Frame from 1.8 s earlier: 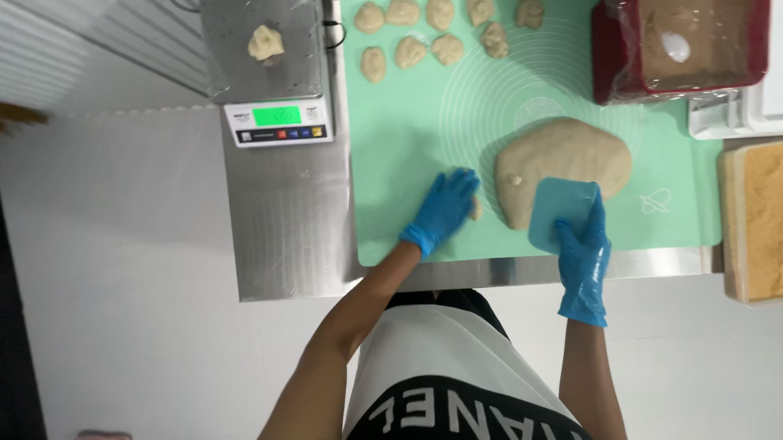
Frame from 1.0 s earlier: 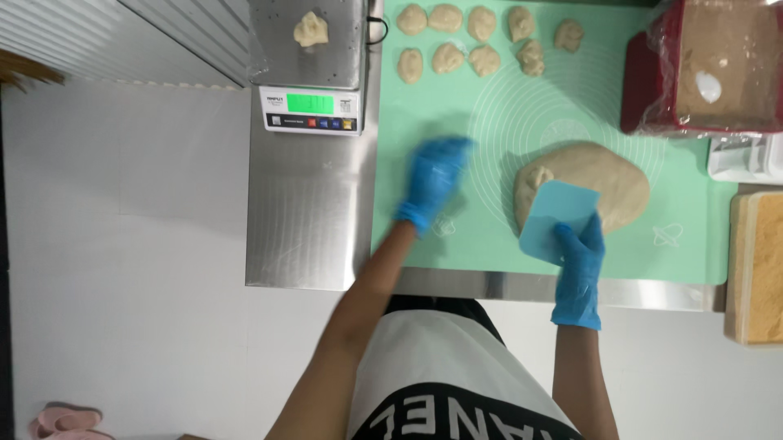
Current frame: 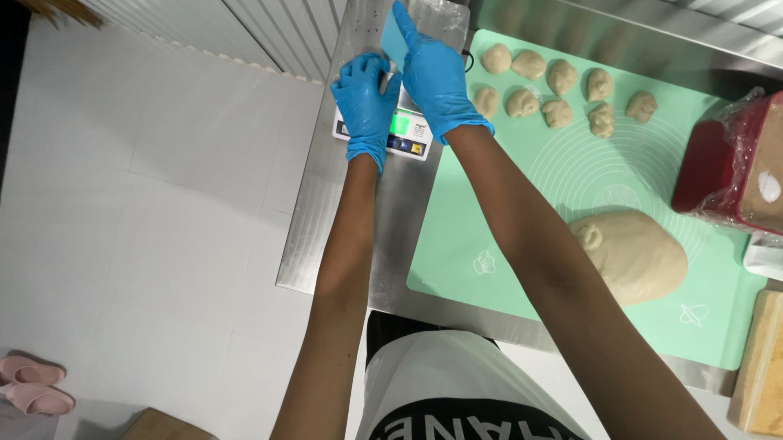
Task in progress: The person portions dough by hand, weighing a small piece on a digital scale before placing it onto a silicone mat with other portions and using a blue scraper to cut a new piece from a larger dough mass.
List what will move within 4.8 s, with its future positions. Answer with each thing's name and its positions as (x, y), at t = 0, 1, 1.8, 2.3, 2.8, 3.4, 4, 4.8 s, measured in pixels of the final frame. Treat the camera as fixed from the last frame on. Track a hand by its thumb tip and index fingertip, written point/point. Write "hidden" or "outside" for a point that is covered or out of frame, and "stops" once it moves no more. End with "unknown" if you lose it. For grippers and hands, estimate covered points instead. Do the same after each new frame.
blue plastic dough scraper: (395, 39) (505, 181) (654, 296) (662, 302) (675, 286) (609, 214) (597, 244) (583, 298)
small dough portion: (403, 48) (403, 48) (403, 48) (379, 47) (433, 99) (487, 151) stops
left hand: (398, 78)/(386, 69) (429, 158)/(427, 142) (474, 161)/(494, 134) (390, 59)/(371, 24) (512, 164)/(521, 145) (592, 227)/(593, 210) (562, 259)/(565, 252) (515, 288)/(526, 254)
right hand: (414, 60)/(399, 5) (517, 196)/(532, 158) (664, 314)/(699, 287) (670, 317)/(708, 291) (676, 301)/(707, 276) (605, 235)/(635, 202) (597, 259)/(625, 230) (585, 305)/(617, 276)

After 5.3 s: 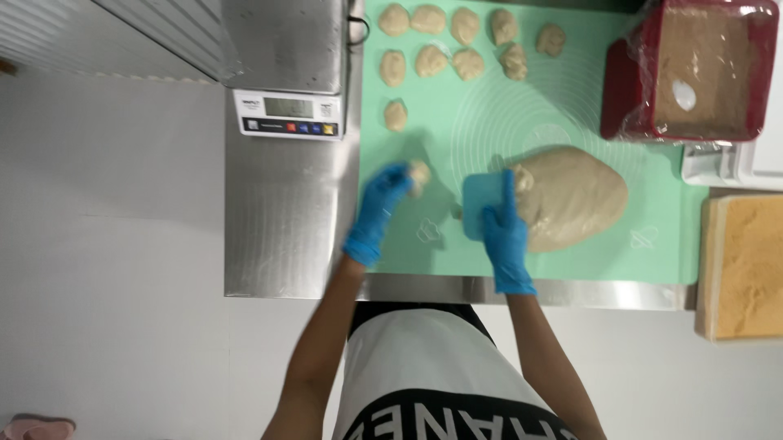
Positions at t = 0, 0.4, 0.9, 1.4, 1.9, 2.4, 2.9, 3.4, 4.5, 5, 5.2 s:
blue plastic dough scraper: (486, 205) (538, 221) (496, 224) (457, 213) (473, 215) (426, 200) (421, 206) (485, 224) (544, 236) (547, 240) (551, 246)
small dough portion: (417, 177) (270, 36) (270, 36) (270, 36) (270, 36) (270, 36) (270, 36) (270, 36) hidden (423, 99) (417, 99)
small dough scrap: (458, 213) (458, 213) (467, 211) (469, 216) (471, 222) (474, 229) stops
left hand: (411, 175)/(412, 162) (345, 95)/(355, 81) (453, 215)/(454, 208) (394, 168)/(391, 166) (429, 189)/(425, 188) (401, 203)/(400, 188) (315, 107)/(325, 101) (413, 201)/(396, 169) (311, 78)/(296, 24) (419, 103)/(435, 73) (458, 174)/(473, 148)
right hand: (488, 209)/(508, 172) (542, 228)/(577, 192) (500, 235)/(522, 199) (462, 221)/(474, 182) (477, 223)/(497, 181) (436, 208)/(441, 168) (432, 213)/(431, 172) (489, 231)/(514, 192) (546, 247)/(583, 209) (551, 251)/(587, 216) (552, 254)/(589, 220)

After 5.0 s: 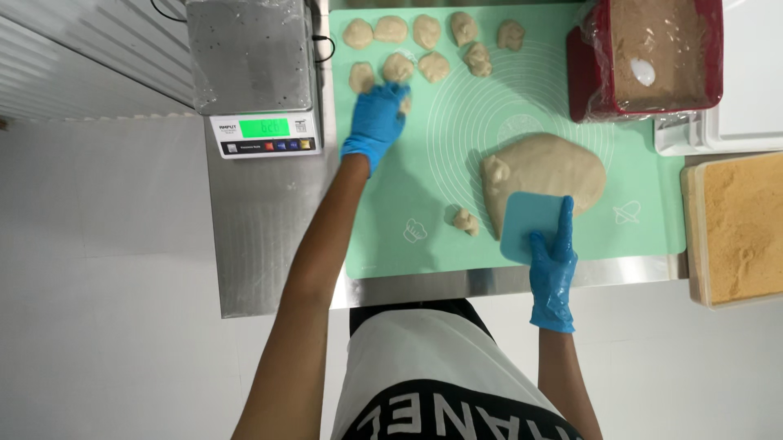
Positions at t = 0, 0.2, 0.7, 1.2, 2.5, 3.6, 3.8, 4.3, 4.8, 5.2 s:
blue plastic dough scraper: (532, 227) (537, 233) (535, 173) (481, 189) (578, 228) (392, 147) (273, 80) (219, 78) (535, 150) (570, 201)
small dough portion: hidden hidden hidden hidden (222, 75) (222, 75) (229, 63) (235, 67) (241, 71) (241, 71)
left hand: (398, 108)/(410, 79) (442, 173)/(453, 147) (483, 177)/(488, 159) (470, 204)/(467, 188) (477, 252)/(464, 193) (249, 108)/(228, 84) (236, 79)/(217, 65) (191, 131)/(186, 119) (505, 186)/(509, 178) (482, 204)/(482, 198)
right hand: (537, 238)/(568, 201) (539, 241)/(570, 205) (538, 181)/(562, 144) (486, 199)/(502, 164) (579, 243)/(628, 207) (399, 162)/(412, 105) (301, 97)/(276, 44) (254, 86)/(211, 44) (538, 171)/(573, 122) (573, 219)/(610, 177)

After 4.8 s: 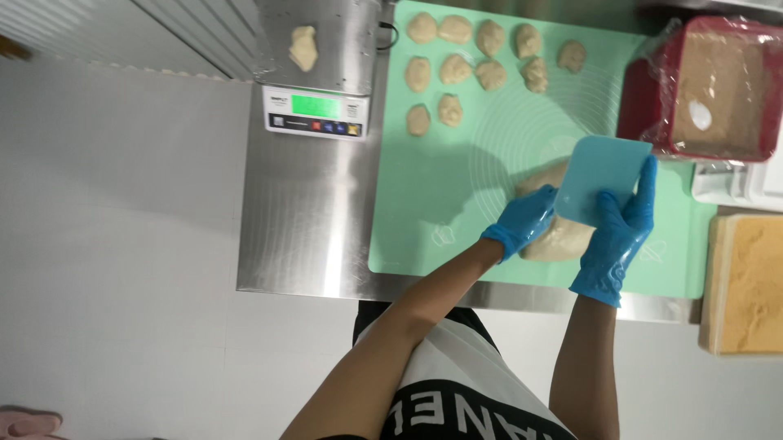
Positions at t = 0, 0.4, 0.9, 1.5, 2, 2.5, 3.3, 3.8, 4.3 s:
blue plastic dough scraper: (602, 181) (624, 234) (603, 218) (538, 240) (519, 248) (512, 250) (610, 265) (592, 253) (606, 265)
small dough portion: (303, 48) (303, 48) (303, 48) (303, 48) (303, 48) (315, 59) (307, 53) (395, 68) (477, 82)
left hand: (550, 209)/(555, 202) (524, 223)/(525, 217) (506, 222)/(510, 213) (513, 244)/(511, 237) (375, 113)/(368, 112) (288, 36)/(288, 40) (527, 249)/(534, 216) (342, 85)/(333, 39) (474, 82)/(469, 72)
right hand: (601, 201)/(647, 160) (624, 252)/(669, 219) (604, 234)/(646, 201) (552, 257)/(555, 228) (526, 261)/(542, 231) (519, 262)/(535, 230) (609, 283)/(652, 255) (594, 271)/(630, 240) (607, 280)/(644, 253)

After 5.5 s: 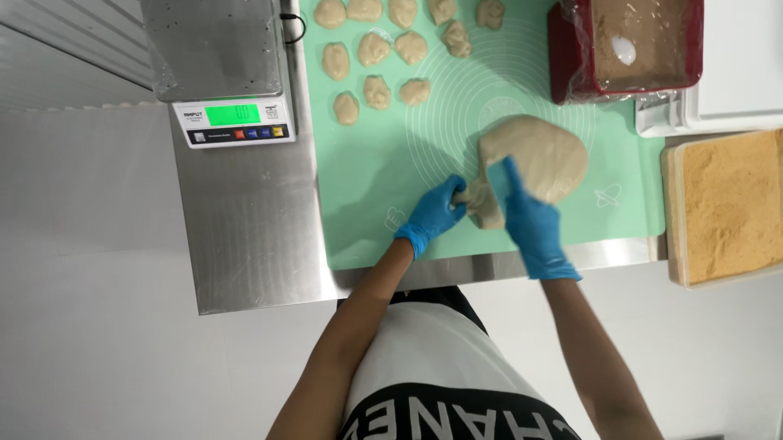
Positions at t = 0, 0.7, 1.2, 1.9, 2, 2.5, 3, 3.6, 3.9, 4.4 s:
blue plastic dough scraper: (500, 185) (487, 182) (416, 209) (539, 214) (539, 218) (422, 167) (200, 52) (352, 53) (511, 155) (524, 180)
small dough portion: hidden hidden (392, 213) (213, 54) (213, 54) (213, 54) (209, 73) (222, 56) stops
left hand: (467, 201)/(464, 186) (406, 228)/(405, 211) (393, 214)/(388, 205) (432, 224)/(436, 195) (433, 220)/(445, 195) (202, 93)/(198, 69) (200, 79)/(185, 62) (289, 167)/(288, 160) (444, 226)/(440, 196) (410, 254)/(420, 225)
right hand: (510, 197)/(512, 161) (491, 199)/(502, 160) (422, 220)/(429, 186) (535, 227)/(579, 189) (534, 229)/(578, 193) (426, 190)/(441, 138) (241, 77)/(203, 14) (370, 93)/(384, 30) (511, 182)/(545, 131) (522, 205)/(558, 162)

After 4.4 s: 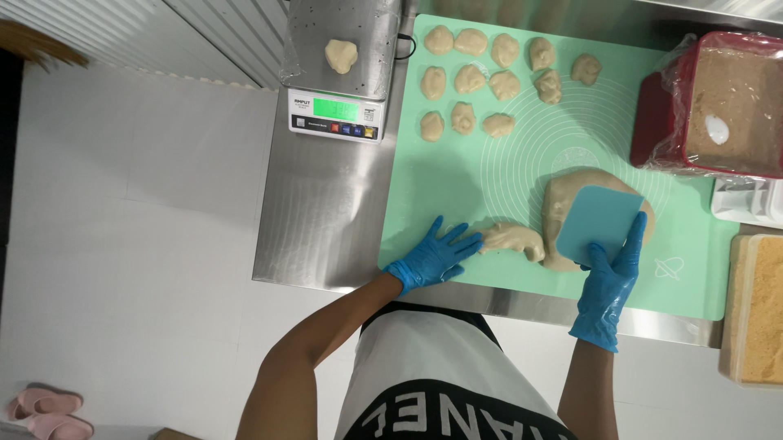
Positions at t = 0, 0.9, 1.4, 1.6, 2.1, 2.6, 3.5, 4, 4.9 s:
blue plastic dough scraper: (598, 226) (476, 233) (496, 241) (509, 245) (478, 216) (500, 230) (332, 67) (519, 132) (571, 216)
small dough portion: (341, 55) (341, 55) (341, 55) (341, 55) (341, 55) (340, 52) (332, 49) (326, 46) (338, 36)
left hand: (461, 270)/(478, 245) (462, 224)/(459, 219) (322, 93)/(317, 75) (321, 184)/(323, 175) (284, 124)/(279, 114) (341, 92)/(350, 61) (327, 78)/(320, 77) (461, 210)/(458, 211) (337, 47)/(335, 17)
right hand: (591, 249)/(638, 217) (481, 255)/(500, 219) (500, 259)/(524, 224) (512, 262)/(539, 226) (486, 238)/(502, 199) (504, 254)/(530, 217) (362, 77)/(329, 35) (527, 159)/(551, 108) (574, 238)/(606, 204)

